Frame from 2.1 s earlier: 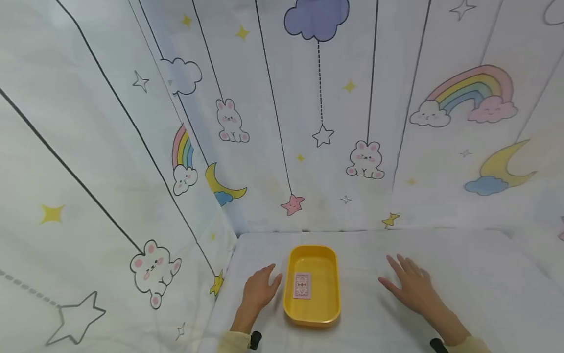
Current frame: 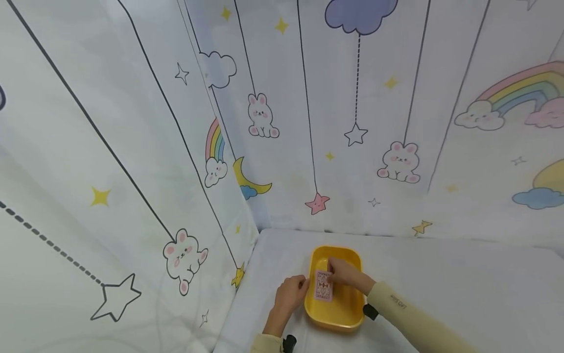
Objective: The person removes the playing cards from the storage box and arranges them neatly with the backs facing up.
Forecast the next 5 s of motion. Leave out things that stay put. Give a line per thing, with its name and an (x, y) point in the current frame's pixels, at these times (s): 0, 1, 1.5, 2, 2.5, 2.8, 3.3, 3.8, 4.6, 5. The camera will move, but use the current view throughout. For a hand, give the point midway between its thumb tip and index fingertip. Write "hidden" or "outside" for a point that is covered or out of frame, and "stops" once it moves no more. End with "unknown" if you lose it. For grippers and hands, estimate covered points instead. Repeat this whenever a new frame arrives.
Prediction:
pink-backed playing card: (324, 285) (348, 279) (387, 293) (391, 304) stops
right hand: (330, 277) (356, 269) (395, 283) (399, 295) (398, 296) (398, 296) (375, 269) (331, 283) (333, 283) (345, 275)

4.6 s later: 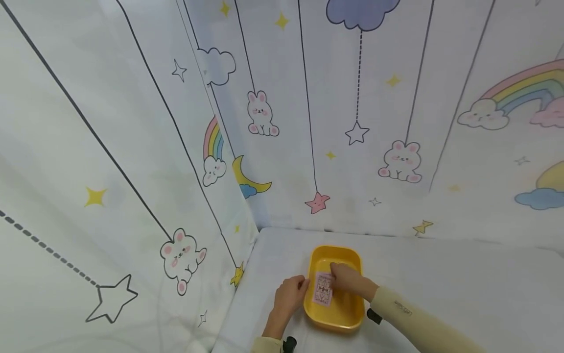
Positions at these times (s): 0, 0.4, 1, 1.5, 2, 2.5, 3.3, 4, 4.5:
pink-backed playing card: (323, 289) (334, 282) (400, 293) (416, 309) stops
right hand: (333, 282) (345, 275) (407, 283) (424, 300) (422, 301) (422, 301) (370, 245) (327, 285) (327, 277)

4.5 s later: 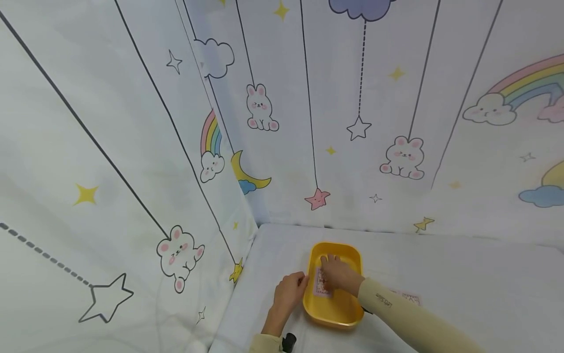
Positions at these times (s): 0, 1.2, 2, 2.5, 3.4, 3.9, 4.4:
pink-backed playing card: (323, 281) (332, 279) (402, 292) (430, 306) (440, 315) stops
right hand: (327, 275) (340, 269) (409, 280) (435, 292) (444, 303) (444, 303) (441, 290)

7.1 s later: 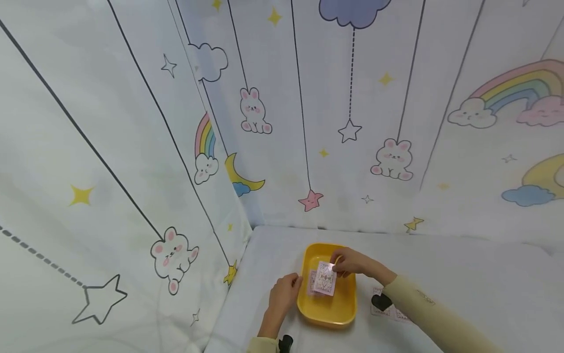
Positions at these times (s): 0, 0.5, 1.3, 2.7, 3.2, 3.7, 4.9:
pink-backed playing card: (325, 278) (356, 280) (420, 304) (454, 316) (453, 316) (452, 316) hidden
right hand: (334, 270) (364, 271) (427, 292) (456, 304) (454, 303) (454, 303) (384, 256)

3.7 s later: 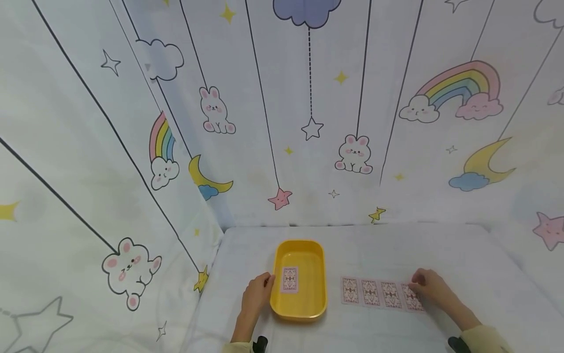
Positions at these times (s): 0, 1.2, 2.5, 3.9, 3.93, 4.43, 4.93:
pink-backed playing card: (290, 279) (290, 279) (290, 279) (290, 277) (290, 277) (292, 277) (322, 263)
right hand: (414, 285) (350, 248) (295, 277) (292, 274) (292, 274) (299, 268) (328, 257)

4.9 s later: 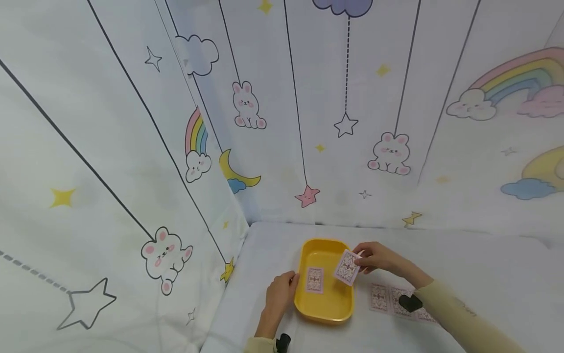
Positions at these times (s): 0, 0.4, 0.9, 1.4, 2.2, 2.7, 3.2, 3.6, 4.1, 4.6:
pink-backed playing card: (348, 268) (391, 280) (447, 298) (480, 316) (477, 317) stops
right hand: (355, 261) (398, 272) (453, 286) (480, 301) (476, 306) (476, 307) unknown

